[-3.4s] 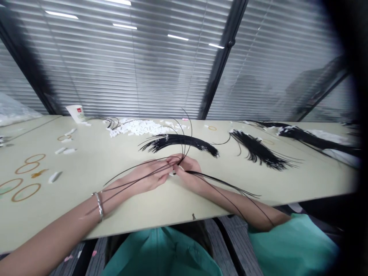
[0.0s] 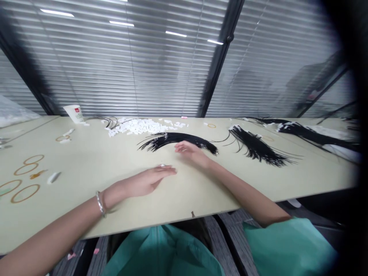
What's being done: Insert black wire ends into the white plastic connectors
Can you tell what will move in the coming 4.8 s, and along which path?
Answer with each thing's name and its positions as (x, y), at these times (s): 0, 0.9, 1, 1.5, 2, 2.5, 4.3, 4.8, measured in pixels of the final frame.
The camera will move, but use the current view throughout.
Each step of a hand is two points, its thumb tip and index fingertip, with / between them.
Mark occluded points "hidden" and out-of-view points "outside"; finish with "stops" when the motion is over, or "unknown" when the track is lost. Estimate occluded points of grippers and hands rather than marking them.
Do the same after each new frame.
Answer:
left hand: (162, 179)/(178, 172) (163, 172)/(168, 167) (162, 172)/(167, 164) (161, 172)/(166, 165) (163, 174)/(170, 174) (163, 174)/(167, 173) unknown
right hand: (182, 152)/(178, 148) (170, 169)/(164, 160) (171, 168)/(164, 162) (180, 152)/(174, 149) (187, 148)/(184, 141) (188, 150)/(184, 148) (167, 166)/(168, 165) (167, 170)/(167, 170)

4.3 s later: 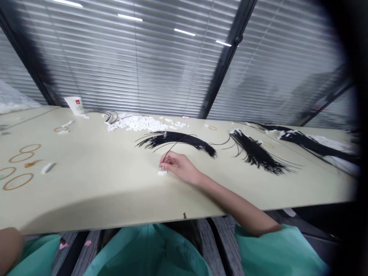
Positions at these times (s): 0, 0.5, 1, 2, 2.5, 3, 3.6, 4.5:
thin black wire: (173, 146) (172, 146) (173, 147) (168, 150) (169, 151) (162, 150) stops
right hand: (163, 165)/(163, 164) (162, 169)/(163, 168) (163, 164)/(163, 167) (161, 167)/(161, 170) (161, 169)/(159, 172) (160, 170)/(160, 173) (186, 146)/(182, 141) (196, 149)/(195, 148)

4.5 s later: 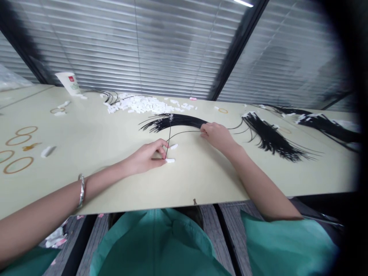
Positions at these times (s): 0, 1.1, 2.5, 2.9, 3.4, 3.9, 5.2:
thin black wire: (170, 133) (167, 134) (169, 132) (167, 131) (167, 132) (181, 131) (184, 135)
thin black wire: (187, 131) (190, 126) (204, 161) (202, 168) (201, 172) (203, 167) (191, 178)
left hand: (165, 161)/(169, 149) (165, 161)/(169, 150) (165, 161)/(168, 150) (165, 161)/(167, 149) (168, 161)/(165, 147) (166, 154)/(163, 138) (164, 156)/(160, 146)
right hand: (205, 133)/(203, 132) (188, 130)/(184, 130) (169, 156)/(168, 158) (170, 154)/(168, 158) (171, 153)/(167, 157) (173, 150)/(169, 151) (172, 156)/(169, 156)

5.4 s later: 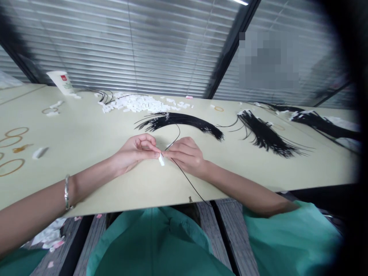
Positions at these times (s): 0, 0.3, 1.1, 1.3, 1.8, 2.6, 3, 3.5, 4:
white plastic connector: (161, 159) (162, 156) (160, 153) (160, 154) (164, 151) (161, 147) (161, 150) stops
thin black wire: (186, 176) (189, 174) (195, 166) stops
left hand: (159, 156)/(155, 145) (160, 152)/(155, 142) (159, 153)/(148, 145) (159, 154)/(149, 147) (161, 151)/(154, 142) (164, 149)/(161, 143) (163, 150)/(160, 144) (162, 155)/(157, 147) (162, 156)/(156, 148)
right hand: (168, 156)/(163, 155) (167, 151)/(164, 150) (166, 149)/(166, 150) (166, 150)/(166, 150) (167, 147)/(166, 148) (169, 145)/(169, 145) (170, 147)/(170, 146) stops

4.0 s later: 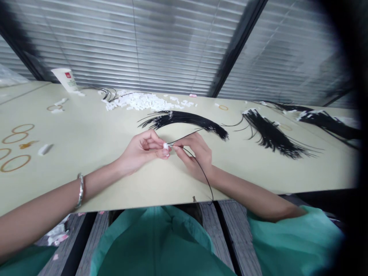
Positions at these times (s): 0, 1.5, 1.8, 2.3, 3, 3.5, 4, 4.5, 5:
white plastic connector: (166, 149) (168, 154) (169, 157) (162, 141) (157, 139) (159, 148) (159, 149) (160, 150) (165, 156)
thin black wire: (187, 135) (184, 128) (184, 126) (163, 112) (145, 108) (157, 124) (158, 124) (155, 124) (159, 130)
thin black wire: (200, 166) (207, 125) (188, 123) (170, 108) (147, 111) (159, 124) (159, 124) (156, 124) (160, 130)
left hand: (166, 155)/(160, 146) (171, 158)/(171, 151) (171, 160)/(173, 144) (162, 146)/(166, 136) (159, 140)/(159, 122) (160, 148)/(163, 135) (161, 149)/(163, 137) (159, 149)/(161, 139) (162, 156)/(166, 147)
right hand: (176, 148)/(176, 146) (183, 129)/(180, 131) (185, 128)/(180, 122) (201, 119)/(196, 117) (213, 131)/(209, 128) (214, 135)/(211, 133) (205, 130)/(204, 132) (207, 127)/(205, 128) (183, 133)/(180, 132)

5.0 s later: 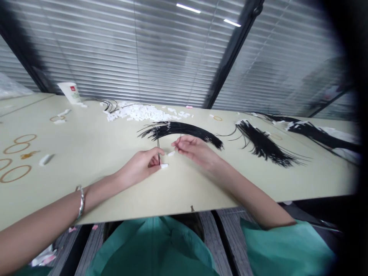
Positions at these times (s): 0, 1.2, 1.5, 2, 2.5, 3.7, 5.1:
thin black wire: (182, 135) (197, 152) (168, 139) (175, 140) stops
thin black wire: hidden hidden hidden hidden hidden (181, 140) (225, 165)
right hand: (181, 144)/(178, 143) (163, 164)/(165, 162) (163, 164)/(165, 161) (164, 164)/(166, 162) (164, 165)/(166, 166) (195, 146)/(193, 147) (197, 150)/(195, 149)

